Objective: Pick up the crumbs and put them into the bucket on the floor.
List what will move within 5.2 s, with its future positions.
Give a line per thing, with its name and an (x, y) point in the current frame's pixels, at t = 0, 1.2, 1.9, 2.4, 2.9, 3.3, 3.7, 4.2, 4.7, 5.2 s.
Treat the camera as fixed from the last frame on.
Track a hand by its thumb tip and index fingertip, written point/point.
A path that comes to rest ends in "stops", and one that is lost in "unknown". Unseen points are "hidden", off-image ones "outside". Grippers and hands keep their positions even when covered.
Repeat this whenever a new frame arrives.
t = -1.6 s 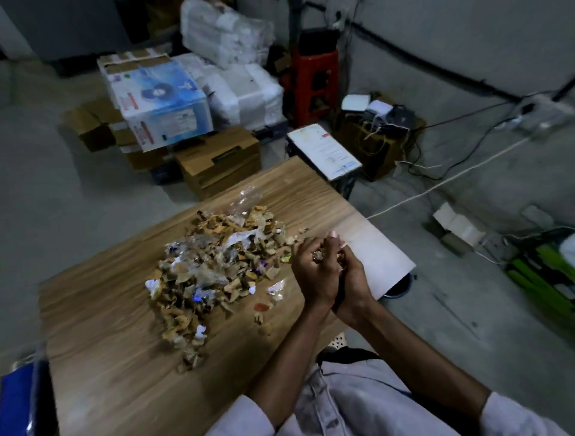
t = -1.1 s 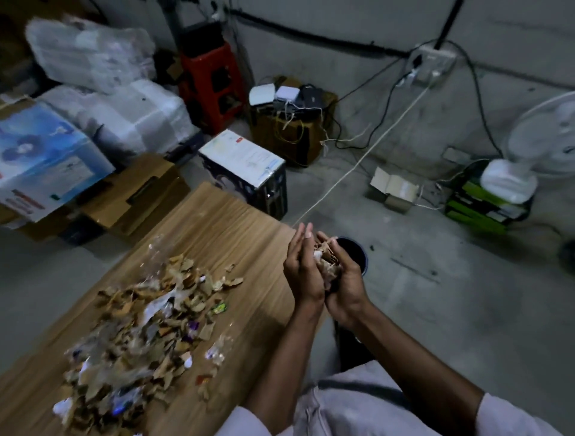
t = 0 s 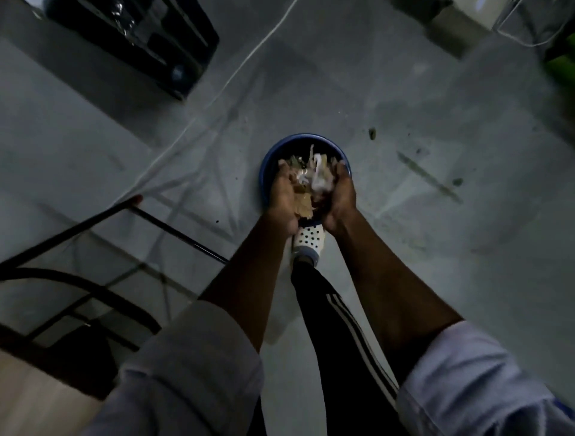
left hand: (286, 161)/(309, 173) outside outside outside outside outside outside outside unknown
right hand: (332, 160)/(308, 169) outside outside outside outside outside outside unknown

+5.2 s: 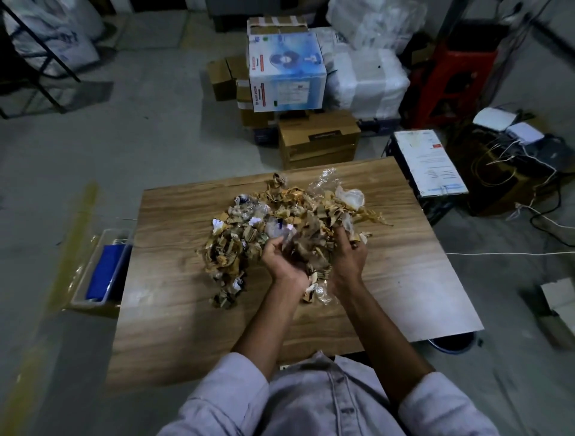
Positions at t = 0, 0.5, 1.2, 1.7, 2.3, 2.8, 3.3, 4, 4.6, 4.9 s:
bunch of cardboard and plastic scraps: (319, 234) (328, 226) (389, 227) (520, 243) (553, 304) (460, 314) (448, 321) (448, 327) stops
left hand: (286, 238)/(297, 232) (307, 218)/(321, 215) (373, 214)/(376, 214) (521, 221)/(518, 227) outside/(574, 285) (471, 304)/(476, 310) (456, 296)/(457, 307) (483, 283)/(477, 293) (427, 225)/(436, 232) (343, 219)/(351, 219)
right hand: (330, 229)/(338, 232) (321, 231)/(321, 225) (381, 238)/(382, 228) (523, 248)/(515, 239) (572, 297)/(564, 291) (476, 312)/(472, 314) (480, 312)/(456, 314) (486, 315)/(477, 313) (465, 239)/(458, 235) (373, 226)/(368, 222)

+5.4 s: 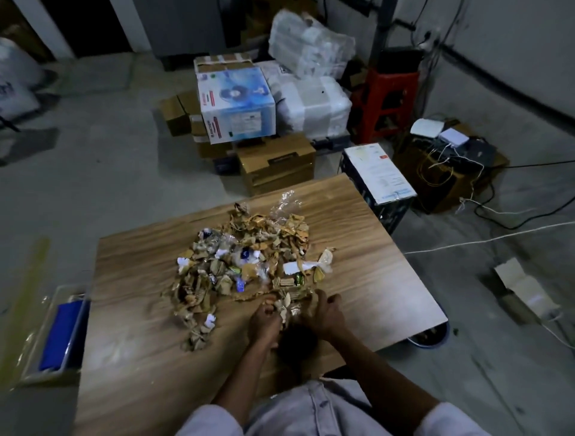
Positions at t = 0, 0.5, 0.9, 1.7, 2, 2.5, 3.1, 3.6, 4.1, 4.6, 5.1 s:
pile of cardboard and wrapper scraps: (247, 261) (246, 259) (245, 263) (247, 259) (248, 260) (246, 244) stops
bunch of cardboard and tape scraps: hidden hidden hidden hidden hidden (270, 282) (270, 268) (293, 264) (289, 259) (307, 242) (306, 246)
left hand: (281, 311)/(280, 313) (269, 284)/(272, 276) (276, 275)/(270, 260) (262, 269)/(254, 262) (199, 290)/(174, 295) (266, 263)/(260, 264) (270, 251)/(266, 254) (293, 251)/(299, 250) (267, 236)/(304, 243) (302, 243)/(317, 238) (282, 230)/(308, 233)
right hand: (302, 310)/(313, 294) (317, 272)/(316, 262) (301, 271)/(312, 262) (297, 256)/(300, 259) (311, 252)/(318, 254) (269, 271)/(270, 267) (269, 275)/(261, 257) (309, 238)/(292, 249) (286, 240)/(278, 238) (295, 236)/(301, 227) (293, 243)/(298, 231)

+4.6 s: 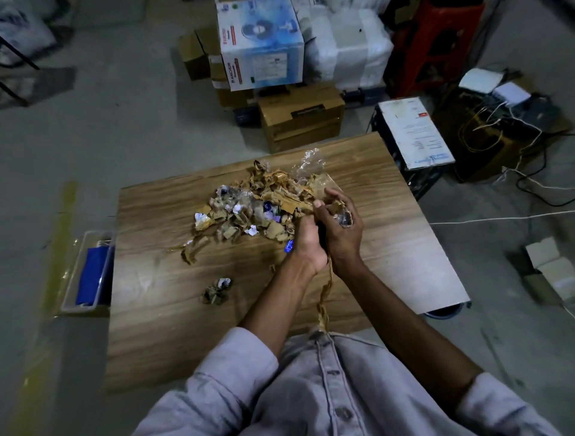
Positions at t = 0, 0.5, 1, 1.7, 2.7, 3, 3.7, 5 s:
bunch of cardboard and tape scraps: (331, 211) (330, 215) (390, 197) (426, 269) outside (545, 303) (437, 293) (437, 285)
left hand: (325, 211)/(341, 208) (304, 197)/(333, 202) (319, 243)/(331, 250) (417, 235)/(435, 244) outside (566, 281)/(543, 284) (439, 287)/(437, 287) (503, 344)/(500, 334)
right hand: (318, 204)/(325, 194) (314, 211)/(321, 199) (377, 191)/(386, 186) (424, 265)/(425, 251) outside (570, 287)/(560, 283) (452, 287)/(446, 287) (539, 310)/(522, 312)

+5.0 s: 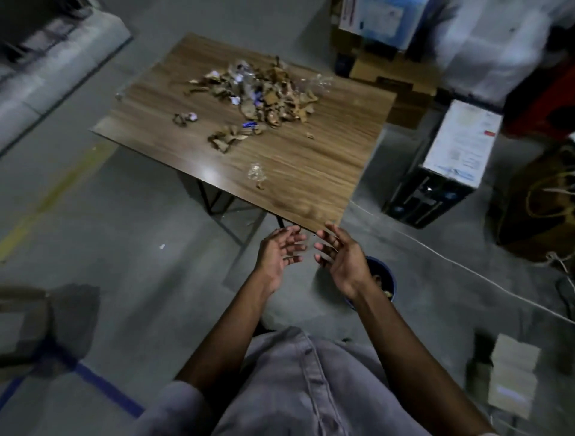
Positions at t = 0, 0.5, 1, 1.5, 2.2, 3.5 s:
left hand: (291, 231)/(300, 231) (199, 190)/(207, 189) (204, 153)/(207, 153) (184, 120)/(186, 115) (173, 87)/(175, 86) (217, 94)/(218, 92)
right hand: (333, 227)/(324, 225) (249, 185)/(242, 184) (239, 160)/(259, 164) (253, 134)/(260, 126) (240, 123)/(247, 127) (248, 129)/(253, 136)

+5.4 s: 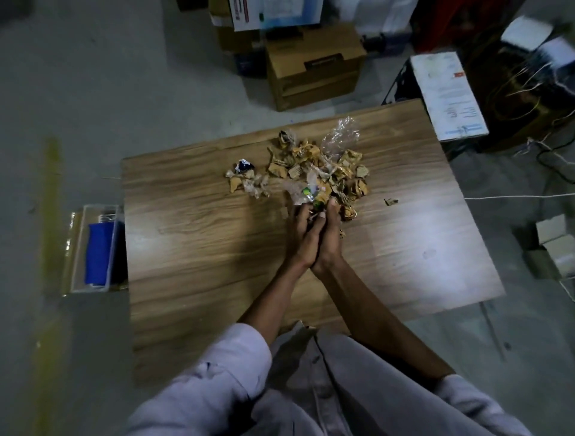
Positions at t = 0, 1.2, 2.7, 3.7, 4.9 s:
bunch of cardboard and foil scraps: (316, 202) (372, 217) (355, 239) outside (457, 263)
left hand: (324, 212)/(322, 214) (351, 210)/(365, 211) (361, 224)/(363, 218) outside (455, 256)/(450, 259)
right hand: (326, 199)/(309, 207) (392, 204)/(377, 195) (359, 227)/(347, 222) outside (470, 258)/(457, 260)

